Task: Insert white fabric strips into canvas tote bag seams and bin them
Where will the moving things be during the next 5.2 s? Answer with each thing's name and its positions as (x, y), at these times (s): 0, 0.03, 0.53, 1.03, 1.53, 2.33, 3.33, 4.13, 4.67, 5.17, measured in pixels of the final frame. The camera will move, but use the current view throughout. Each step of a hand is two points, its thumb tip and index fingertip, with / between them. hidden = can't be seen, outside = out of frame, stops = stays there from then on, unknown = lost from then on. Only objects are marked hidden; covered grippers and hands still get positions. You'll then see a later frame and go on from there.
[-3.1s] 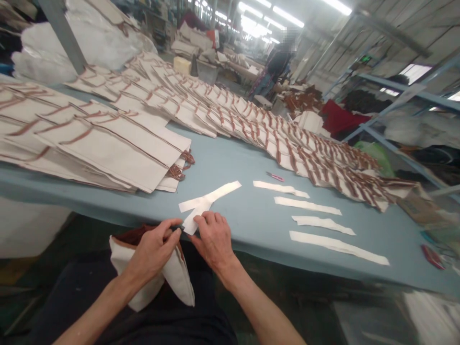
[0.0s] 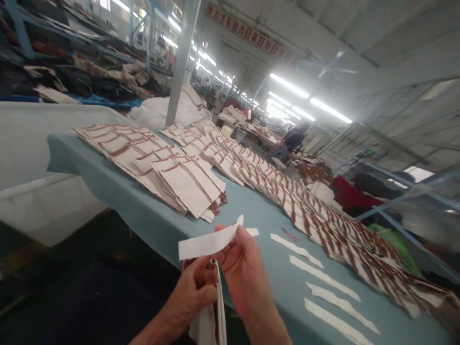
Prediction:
cream canvas tote bag with brown lining: (208, 314) (209, 317) (187, 329) outside outside (147, 339) (150, 329) outside outside outside
white fabric strip: (212, 243) (209, 248) (207, 283) (180, 310) (192, 294) outside (169, 329) (164, 330) outside outside
left hand: (227, 287)/(232, 275) (219, 287)/(229, 274) (195, 270)/(199, 271) (192, 321)/(195, 320) (158, 307)/(157, 341) (149, 325)/outside (157, 314)/outside (155, 316)/outside (152, 344)/outside (149, 324)/(141, 341)
right hand: (236, 222)/(225, 228) (236, 228)/(225, 232) (234, 289)/(223, 288) (217, 318)/(211, 323) (195, 278)/(182, 295) (167, 340)/outside (165, 320)/(171, 333) (158, 318)/(164, 332) (154, 328)/(164, 335) (171, 300)/(167, 322)

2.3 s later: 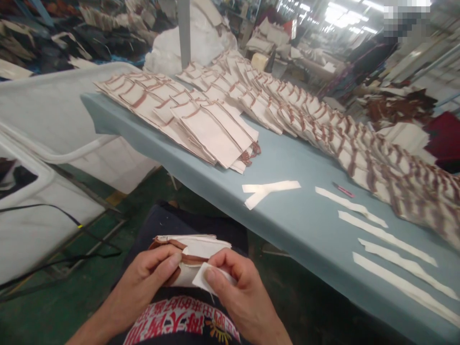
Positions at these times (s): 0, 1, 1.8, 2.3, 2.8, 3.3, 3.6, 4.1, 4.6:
cream canvas tote bag with brown lining: (185, 261) (186, 256) (182, 269) (185, 268) (178, 271) (166, 278) (165, 281) (171, 267) (194, 273)
white fabric strip: (207, 277) (201, 258) (199, 257) (199, 273) (195, 273) (185, 304) (185, 304) (179, 298) (184, 292)
left hand: (184, 252)/(179, 278) (190, 245)/(184, 272) (189, 246)/(185, 267) (190, 265)/(192, 276) (182, 252)/(178, 263) (168, 259)/(171, 272) (164, 254)/(167, 271) (158, 254)/(181, 258) (172, 253)/(188, 249)
right hand: (201, 265)/(203, 281) (197, 251)/(204, 261) (192, 248)/(199, 258) (189, 254)/(200, 260) (202, 236)/(201, 251) (176, 263)/(186, 256) (175, 262)/(201, 263) (179, 254)/(187, 262) (186, 256)/(193, 250)

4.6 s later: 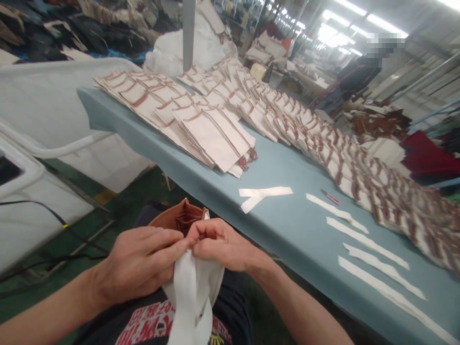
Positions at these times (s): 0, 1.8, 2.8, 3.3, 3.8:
cream canvas tote bag with brown lining: (194, 273) (197, 288) (214, 288) (209, 281) (207, 274)
white fabric strip: (185, 292) (169, 310) (181, 316) (180, 309) (171, 301)
left hand: (172, 254)/(188, 250) (162, 260)/(145, 275) (212, 255)/(197, 273) (216, 257)/(199, 272) unknown
right hand: (187, 257)/(193, 251) (216, 278)/(228, 274) (214, 280)/(231, 255) (218, 256)/(228, 253) (217, 251)/(214, 257)

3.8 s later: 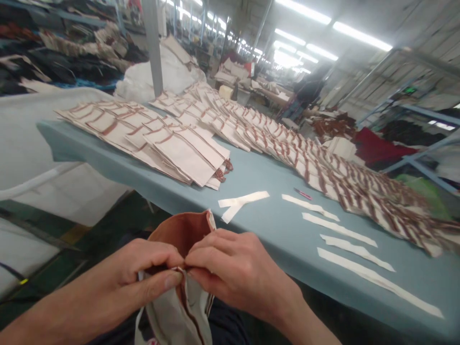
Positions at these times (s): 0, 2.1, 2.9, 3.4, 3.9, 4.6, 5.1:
cream canvas tote bag with brown lining: (178, 292) (180, 257) (197, 249) (199, 250) (199, 253) (202, 251) (195, 253)
white fabric strip: (139, 328) hidden (184, 276) (187, 278) (184, 286) (192, 281) (194, 292)
right hand: (187, 267)/(186, 274) (202, 237)/(201, 239) (226, 223)/(230, 215) (226, 220)/(229, 217) (231, 215)/(230, 219) (233, 215)/(233, 221) (237, 210)/(235, 218)

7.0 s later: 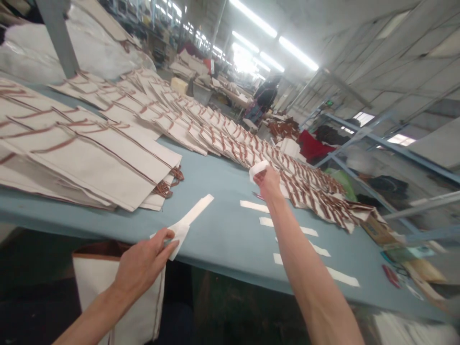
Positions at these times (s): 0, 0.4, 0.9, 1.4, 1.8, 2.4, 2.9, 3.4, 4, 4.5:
cream canvas tote bag with brown lining: (119, 297) (89, 329) outside outside outside outside outside outside hidden hidden
white fabric strip: (259, 170) (200, 220) (147, 299) outside outside outside outside outside outside outside
left hand: (173, 239)/(172, 241) (164, 280)/(155, 291) outside/(142, 342) outside outside outside outside outside outside outside
right hand: (264, 159)/(260, 163) (217, 197)/(209, 206) unknown

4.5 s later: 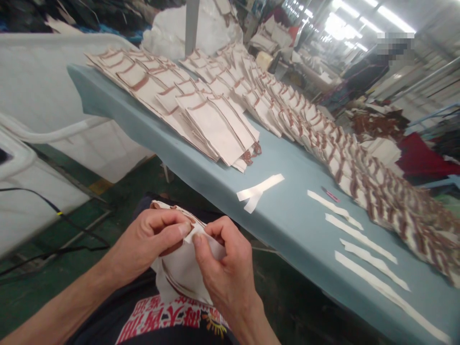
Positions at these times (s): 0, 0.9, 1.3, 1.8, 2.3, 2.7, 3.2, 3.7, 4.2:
cream canvas tote bag with brown lining: (180, 261) (186, 253) (184, 261) (186, 270) (172, 288) (174, 285) (170, 277) (178, 286) (193, 285)
white fabric strip: (197, 236) (200, 248) (196, 251) (214, 256) (205, 299) (193, 297) (181, 285) (199, 302) (206, 304)
left hand: (193, 228)/(181, 249) (190, 238)/(196, 246) (195, 230)/(193, 238) (198, 233)/(200, 245) unknown
right hand: (201, 232)/(202, 246) (200, 229)/(205, 242) (199, 221)/(202, 237) (216, 224)/(219, 214) (195, 259)/(222, 257) (187, 250)/(215, 255) (189, 238)/(202, 244) (212, 261)/(218, 264) (212, 253)/(224, 264)

